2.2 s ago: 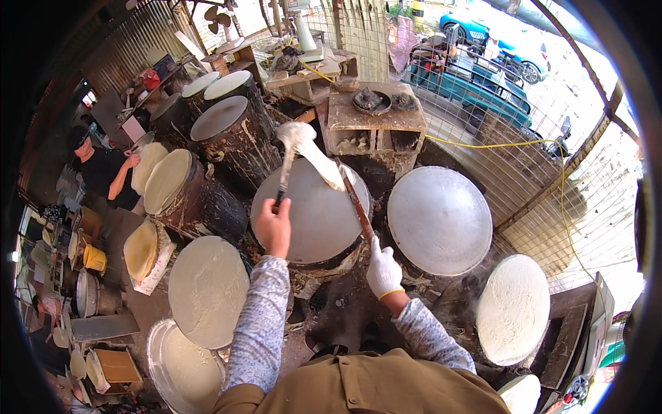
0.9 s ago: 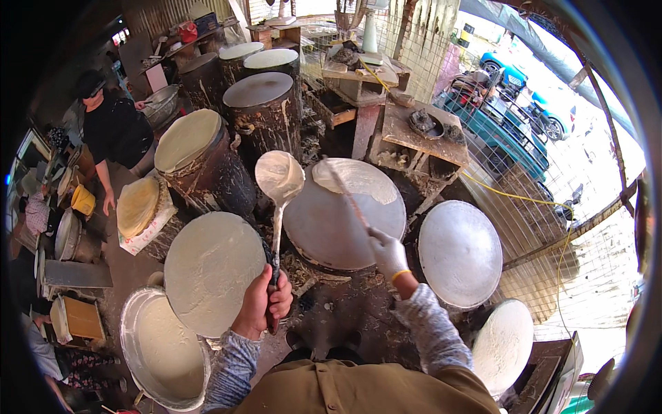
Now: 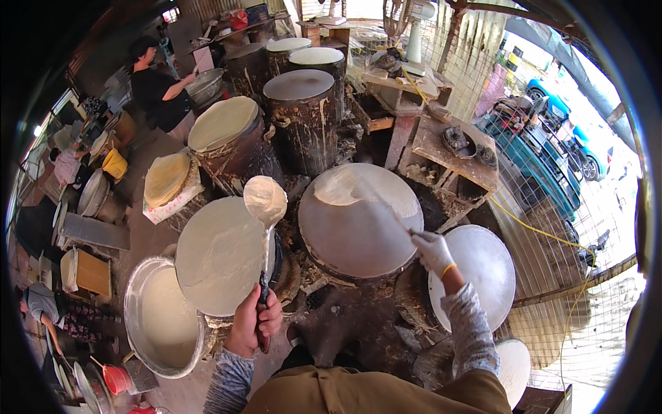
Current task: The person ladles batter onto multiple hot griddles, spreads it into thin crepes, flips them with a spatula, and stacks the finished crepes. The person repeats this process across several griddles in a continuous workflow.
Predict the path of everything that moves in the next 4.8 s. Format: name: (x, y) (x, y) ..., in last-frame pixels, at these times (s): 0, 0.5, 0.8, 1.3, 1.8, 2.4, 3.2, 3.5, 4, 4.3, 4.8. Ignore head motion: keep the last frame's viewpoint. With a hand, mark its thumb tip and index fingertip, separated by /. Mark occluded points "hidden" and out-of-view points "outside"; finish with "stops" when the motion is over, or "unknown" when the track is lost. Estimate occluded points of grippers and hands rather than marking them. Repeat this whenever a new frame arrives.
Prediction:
metal ladle with dark handle: (266, 252) (263, 258) (263, 260) (267, 261) (269, 269) (258, 269) (234, 286) (249, 282) (270, 279) (285, 275) (297, 274)
long wooden spatula: (391, 215) (382, 208) (384, 220) (389, 218) (371, 223) (326, 233) (370, 258) (366, 264) (390, 255) (399, 227) (412, 214)
left hand: (256, 282)/(266, 304) (255, 289)/(267, 309) (256, 290)/(269, 310) (261, 292)/(273, 311) (265, 301)/(279, 320) (246, 300)/(256, 321) (227, 310)/(235, 331) (241, 307)/(250, 328) (261, 304)/(272, 325) (275, 302)/(284, 323) (281, 301)/(292, 322)
right hand: (410, 239)/(406, 236) (408, 226)/(404, 224) (418, 238)/(412, 236) (412, 231)/(408, 231) (403, 232)/(398, 234) (332, 274)/(332, 279) (360, 305)/(357, 311) (366, 310)/(363, 318) (397, 304)/(393, 314) (403, 274)/(412, 260) (419, 244)/(421, 234)

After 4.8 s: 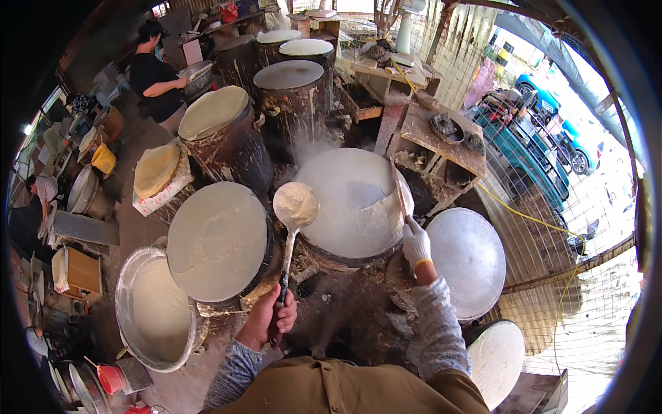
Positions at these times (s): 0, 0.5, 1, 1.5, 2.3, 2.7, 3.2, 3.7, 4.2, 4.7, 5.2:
metal ladle with dark handle: (289, 254) (283, 254) (279, 264) (291, 268) (342, 234) (228, 192) (147, 328) (176, 339) (172, 350) (102, 327) (92, 337)
long wooden spatula: (400, 197) (399, 217) (388, 234) (371, 217) (355, 254) (376, 226) (332, 249) (183, 315) (168, 330) (120, 321) (108, 308)
left hand: (274, 282)/(285, 303) (269, 281)/(278, 304) (270, 284)/(276, 307) (283, 285)/(287, 305) (342, 238)/(352, 252) (217, 230)/(219, 249) (149, 334)/(157, 344) (180, 346)/(188, 353) (184, 347)/(192, 353) (108, 336)/(115, 342) (97, 348)/(103, 356)
right hand: (408, 226)/(410, 216) (399, 251)/(400, 244) (389, 273)/(391, 264) (384, 253)/(383, 245) (366, 280)/(363, 276) (392, 275)/(389, 262) (348, 283)/(347, 268) (218, 325)/(213, 314) (188, 326)/(195, 324) (145, 330)/(143, 323) (138, 319)/(135, 312)

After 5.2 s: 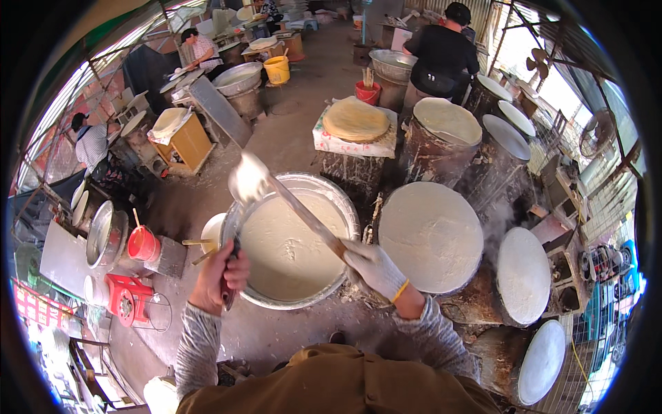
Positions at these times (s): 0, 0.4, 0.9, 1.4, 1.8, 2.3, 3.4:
metal ladle with dark handle: (239, 224) (370, 248) (574, 331) (556, 374) (560, 361) (569, 333) (560, 339)
long wooden spatula: (305, 215) (409, 248) (537, 371) (535, 404) (533, 393) (551, 376) (548, 367)
left hand: (231, 238)/(237, 254) (358, 254)/(360, 271) (564, 330)/(559, 344) (551, 373)/(543, 379) (548, 363)/(542, 358) (561, 334)/(553, 344) (548, 343)/(539, 354)
right hand: (351, 257)/(341, 245) (429, 303)/(435, 285) (503, 405)/(509, 397) outside (495, 407)/(509, 408) (529, 390)/(532, 388) (528, 388)/(528, 387)

